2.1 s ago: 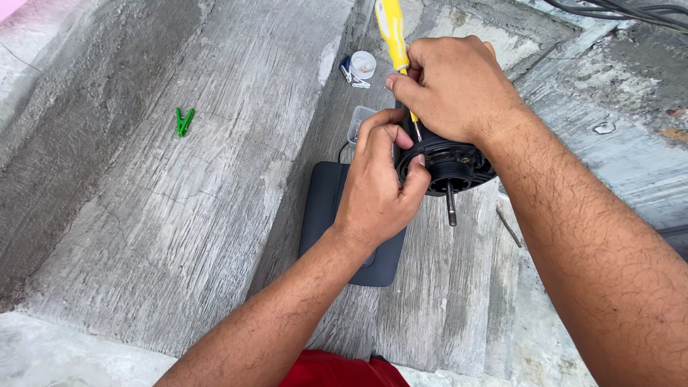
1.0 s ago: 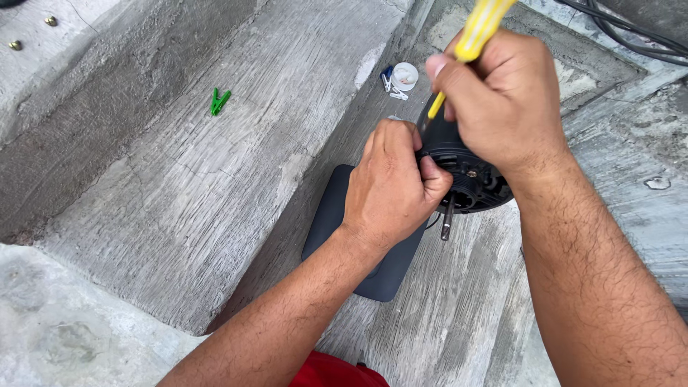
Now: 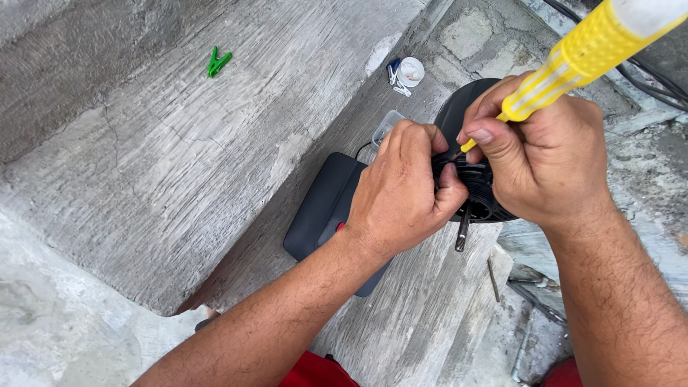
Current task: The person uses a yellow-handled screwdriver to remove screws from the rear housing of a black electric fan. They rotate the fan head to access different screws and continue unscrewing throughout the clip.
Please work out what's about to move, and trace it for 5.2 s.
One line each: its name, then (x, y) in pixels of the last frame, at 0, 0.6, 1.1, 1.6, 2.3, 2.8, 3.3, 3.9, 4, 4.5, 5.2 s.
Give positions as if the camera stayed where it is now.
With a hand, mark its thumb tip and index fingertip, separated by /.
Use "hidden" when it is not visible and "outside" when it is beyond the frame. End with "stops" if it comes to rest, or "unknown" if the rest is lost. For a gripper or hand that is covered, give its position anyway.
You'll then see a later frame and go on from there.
yellow-handled screwdriver: (541, 88) (566, 97) (567, 110) (543, 121) (637, 174) (491, 246) (474, 255) (473, 242) (477, 241) (370, 281) (381, 271)
black electric fan: (473, 181) (473, 165) (466, 160) (462, 167) (480, 146) (480, 146) (474, 142) (474, 137) (476, 133) (481, 170) (479, 202)
left hand: (449, 175)/(435, 147) (443, 171)/(438, 145) (444, 174)/(437, 146) (443, 175)/(439, 148) (449, 184)/(440, 159) (443, 192)/(442, 162) (440, 189)/(437, 156) (440, 187)/(439, 156) (442, 186)/(440, 154) (404, 218)/(554, 137) (401, 207)/(546, 196)
right hand: (462, 119)/(478, 121) (485, 118)/(498, 121) (482, 131)/(496, 126) (459, 141)/(482, 141) (592, 141)/(592, 136) (464, 207)/(507, 227) (457, 204)/(479, 233) (459, 201)/(484, 220) (475, 189)/(495, 216) (403, 231)/(414, 232) (415, 216)/(429, 227)

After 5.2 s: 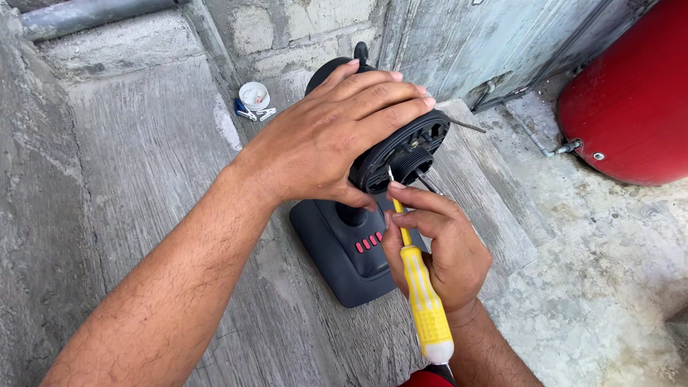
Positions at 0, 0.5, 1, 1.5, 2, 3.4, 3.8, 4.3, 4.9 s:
yellow-handled screwdriver: (418, 279) (411, 286) (410, 281) (439, 268) (443, 265) (502, 220) (500, 220) (489, 225) (487, 228)
black electric fan: (400, 151) (401, 146) (396, 142) (395, 142) (401, 140) (375, 112) stops
left hand: (366, 211)/(428, 101) (382, 203)/(427, 97) (406, 186)/(422, 89) (399, 184)/(426, 93) (399, 177)/(427, 90) (392, 172)/(374, 157) (391, 169)/(372, 154) (386, 171)/(368, 155) (385, 170)/(364, 155)
right hand: (383, 215)/(403, 218) (372, 218)/(393, 221) (379, 202)/(388, 202) (396, 193)/(412, 196) (391, 196)/(409, 198) (437, 177)/(440, 184) (430, 178)/(437, 187) (420, 182)/(428, 186) (418, 186)/(422, 184)

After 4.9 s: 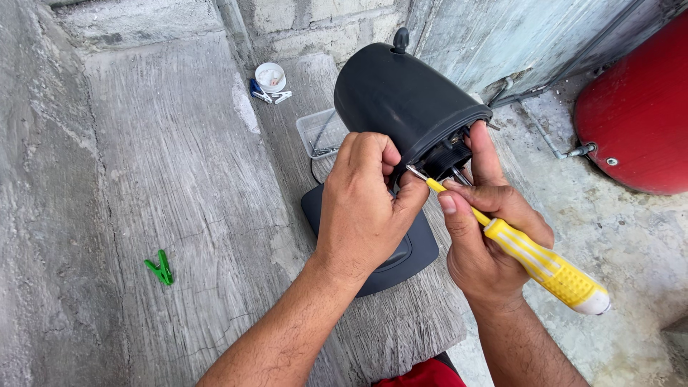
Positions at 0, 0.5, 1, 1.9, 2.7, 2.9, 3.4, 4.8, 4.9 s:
yellow-handled screwdriver: (518, 245) (514, 247) (600, 216) (328, 42) (314, 75) (330, 67) (317, 87) (518, 176) (507, 172)
black electric fan: (409, 110) (408, 112) (402, 113) (418, 146) (439, 158) (431, 145) (439, 148) (439, 121) (439, 119)
left hand: (413, 174)/(394, 157) (412, 174)/(393, 157) (408, 177)/(386, 156) (426, 157)/(390, 161) (428, 159)/(397, 159) (431, 158)/(397, 163) (429, 158)/(395, 161) (421, 176)/(412, 168) (421, 175)/(411, 170)
right hand: (447, 195)/(452, 193) (447, 195)/(452, 196) (494, 164)/(509, 172) (358, 97)/outside (359, 120)/(365, 94) (357, 117)/(375, 98) (371, 125)/(396, 122) (479, 131)/(494, 99) (477, 129)/(493, 100)

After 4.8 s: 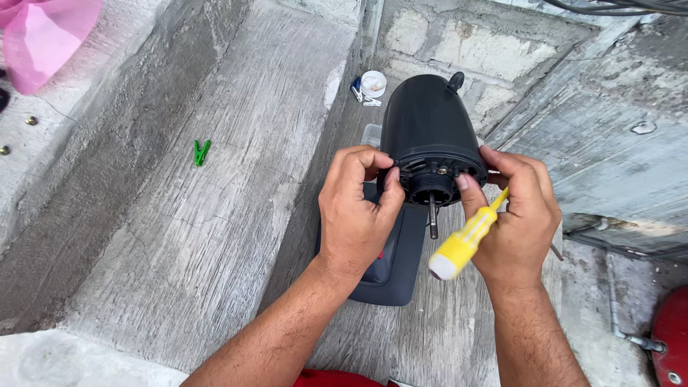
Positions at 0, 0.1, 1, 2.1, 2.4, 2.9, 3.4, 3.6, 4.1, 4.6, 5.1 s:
yellow-handled screwdriver: (475, 229) (470, 222) (459, 220) (514, 344) (466, 276) (390, 265) (397, 252) (400, 251) (387, 250) (384, 238) (410, 256)
black electric fan: (430, 140) (432, 140) (433, 136) (413, 171) (415, 168) (425, 170) (435, 169) (439, 168) (446, 166) (446, 169) (442, 171)
left hand: (393, 174)/(386, 159) (394, 174)/(384, 161) (389, 161)/(380, 144) (411, 149)/(450, 141) (412, 142)/(447, 137) (440, 133)/(461, 140) (424, 120)/(474, 139) (429, 121)/(477, 140) (435, 121)/(480, 140) (434, 131)/(478, 147) (437, 133)/(474, 150)
right hand: (464, 173)/(487, 151) (465, 172)/(487, 152) (460, 164)/(483, 164) (451, 265)/(450, 286) (409, 249)/(436, 266) (377, 220)/(402, 242) (382, 209)/(409, 235) (387, 205)/(417, 234) (383, 202)/(403, 227) (384, 192)/(402, 214) (405, 207)/(428, 236)

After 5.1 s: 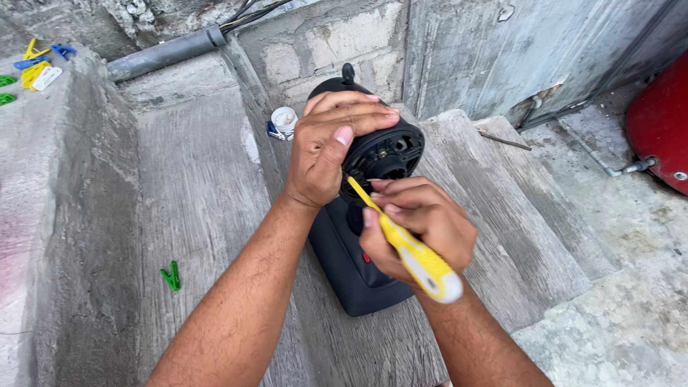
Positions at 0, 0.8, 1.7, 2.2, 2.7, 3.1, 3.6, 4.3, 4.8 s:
yellow-handled screwdriver: (402, 241) (529, 149) (239, 88) (233, 97) (235, 83) (245, 79) (253, 93) (245, 104) (256, 128)
black electric fan: (376, 155) (351, 140) (351, 161) (348, 156) (348, 156) (351, 154) (353, 158) (355, 160) (358, 163)
left hand: (348, 129)/(388, 120) (349, 184)/(320, 158) (330, 167)/(310, 164) (325, 162)/(307, 159) (323, 168)/(308, 164) (325, 169)/(315, 162) (333, 166)/(314, 164) stops
right hand: (368, 204)/(402, 214) (451, 142)/(481, 129) (232, 90)/(267, 123) (240, 115)/(271, 136) (228, 89)/(263, 116) (239, 77)/(271, 109) (257, 109)/(275, 127) (250, 123)/(262, 136) (263, 155)/(281, 159)

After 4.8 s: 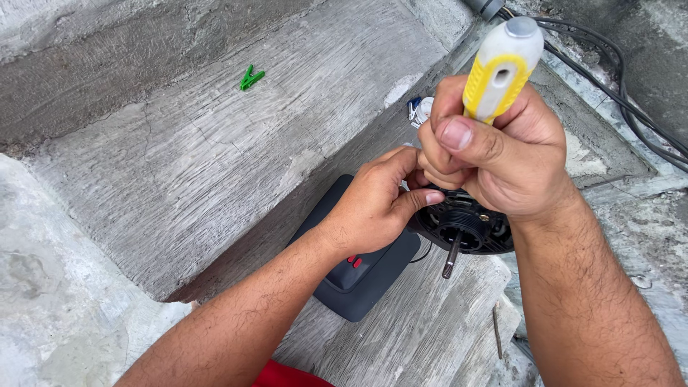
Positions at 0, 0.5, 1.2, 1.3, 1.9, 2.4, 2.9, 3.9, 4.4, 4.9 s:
yellow-handled screwdriver: (486, 105) (497, 114) (523, 100) (520, 100) (505, 132) (490, 158) (555, 90) (543, 240) (524, 244) (503, 205)
black electric fan: (458, 220) (460, 218) (463, 221) (463, 219) (460, 223) (461, 234) (461, 224) (474, 179) (473, 184) (493, 157)
left hand: (441, 196)/(431, 175) (440, 199)/(431, 180) (441, 205)/(431, 183) (440, 205)/(430, 184) (437, 214)/(437, 178) (438, 219)/(433, 185) (436, 216)/(429, 190) (448, 183)/(445, 179) (452, 211)/(448, 180) (447, 205)/(451, 177)
right hand: (460, 125)/(454, 144) (464, 152)/(475, 167) (485, 124)/(496, 148) (481, 132)/(492, 151) (452, 177)/(482, 190) (440, 211)/(467, 208) (533, 118)/(528, 148) (509, 220)/(533, 211) (500, 221)/(523, 219) (472, 202)/(518, 197)

